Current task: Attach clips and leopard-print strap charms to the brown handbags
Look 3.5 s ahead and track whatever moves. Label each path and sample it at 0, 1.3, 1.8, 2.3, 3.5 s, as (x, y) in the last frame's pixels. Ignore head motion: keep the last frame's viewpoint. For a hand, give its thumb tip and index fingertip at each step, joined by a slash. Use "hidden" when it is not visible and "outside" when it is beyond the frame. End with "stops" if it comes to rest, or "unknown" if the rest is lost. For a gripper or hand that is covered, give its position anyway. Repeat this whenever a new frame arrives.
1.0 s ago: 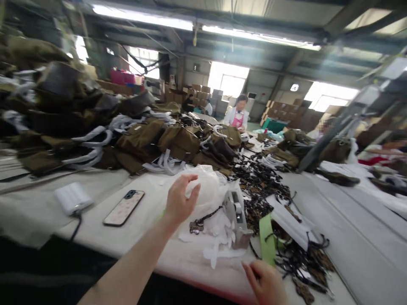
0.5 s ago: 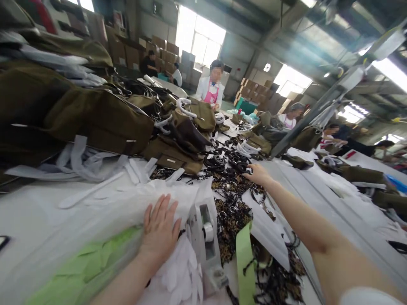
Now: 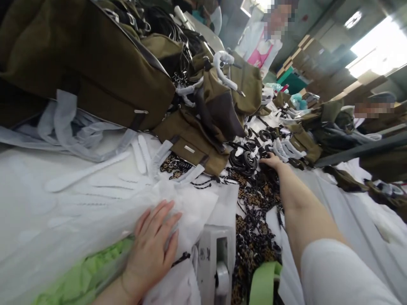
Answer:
bunch of coiled dark straps: (249, 161) (243, 160) (243, 160) (243, 167) (227, 164)
right hand: (258, 160)/(263, 152) (271, 158)/(268, 170) unknown

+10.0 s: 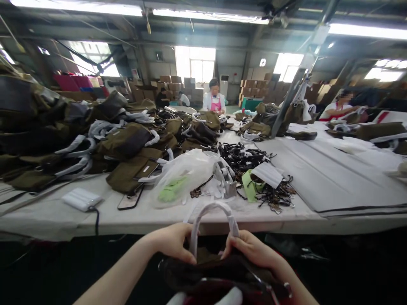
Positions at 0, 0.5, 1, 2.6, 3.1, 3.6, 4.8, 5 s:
translucent plastic bag of green packets: (182, 176) (182, 176) (182, 176) (180, 179) (176, 168) (177, 174) stops
brown handbag with white-wrapped handles: (219, 273) (228, 250) (217, 245) hidden hidden (230, 248) (205, 236) (212, 240)
left hand: (193, 265)/(199, 241) (205, 259)/(210, 259) (204, 219)/(201, 224) (210, 178)/(208, 178) (203, 170)/(201, 168) (199, 237)/(208, 233) (187, 228)/(194, 225) (186, 231)/(192, 229)
right hand: (230, 236)/(226, 257) (240, 211)/(242, 215) (221, 293)/(205, 295) unknown

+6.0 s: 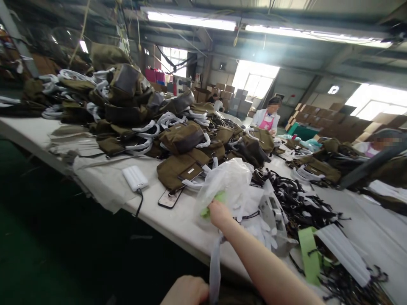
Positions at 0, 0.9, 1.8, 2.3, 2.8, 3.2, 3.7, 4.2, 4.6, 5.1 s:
brown handbag with white-wrapped handles: (229, 297) outside outside outside outside outside outside outside outside outside
piece of clear tape: hidden hidden hidden hidden hidden hidden hidden (293, 248) (301, 248) (323, 244)
left hand: outside (216, 277)/(220, 281) outside (250, 296)/(249, 304) outside/(263, 304) outside (246, 275)/(242, 288) (251, 280)/(245, 296) (252, 285)/(250, 299) (252, 288)/(252, 301)
right hand: (212, 212)/(209, 210) (234, 292)/(228, 296) unknown

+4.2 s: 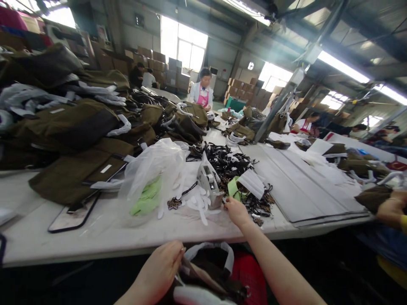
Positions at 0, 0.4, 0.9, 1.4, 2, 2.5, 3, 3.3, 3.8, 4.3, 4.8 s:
brown handbag with white-wrapped handles: (209, 275) (207, 278) (208, 282) (206, 280) (202, 278) (196, 275) (173, 280) (173, 279) (175, 283) (162, 287) (162, 296)
piece of clear tape: (224, 200) (228, 197) (239, 188) (237, 196) (200, 238) (189, 241) (178, 255) (177, 255) hidden hidden hidden
left hand: (183, 248)/(181, 263) (183, 252)/(185, 262) (183, 254)/(185, 263) (182, 254)/(185, 263) (180, 257)/(188, 256) (178, 253)/(182, 252) (173, 243)/(178, 252) (173, 243)/(178, 251) (170, 252)/(175, 251) (168, 258)/(173, 260) (164, 258)/(164, 265)
right hand: (229, 207)/(225, 210) (232, 200)/(228, 200) (243, 192)/(240, 195) (240, 196)/(238, 196) (202, 239)/(199, 244) (193, 239)/(191, 245) (186, 257)/(182, 265) (184, 256)/(181, 262) (182, 252)/(180, 259) (179, 261)/(175, 267) (175, 263)/(168, 265)

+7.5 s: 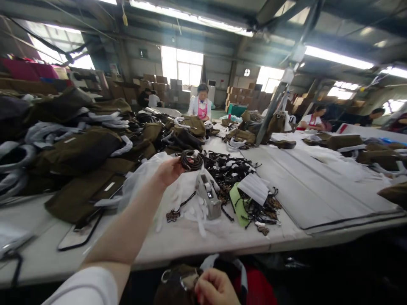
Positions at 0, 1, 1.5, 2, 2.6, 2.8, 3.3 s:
brown handbag with white-wrapped handles: (188, 286) (177, 300) outside outside (171, 304) (168, 300) (167, 299)
leopard-print charm with black cord: (173, 216) (180, 239) (179, 263) (180, 263) (181, 262) (181, 260) (185, 260)
coiled dark strap with clips: (191, 160) (166, 225) stops
left hand: (182, 157)/(188, 159) (182, 252)/(180, 246) (174, 273)/(173, 273) (172, 275)/(176, 271) (169, 262)/(173, 271) (165, 259)/(169, 265) (173, 253)/(174, 254)
right hand: (195, 281)/(195, 296) (186, 279)/(188, 291) (179, 273)/(179, 281) (179, 274)/(176, 282) (176, 268)/(175, 276) (177, 261)/(179, 261) (183, 255)/(183, 257)

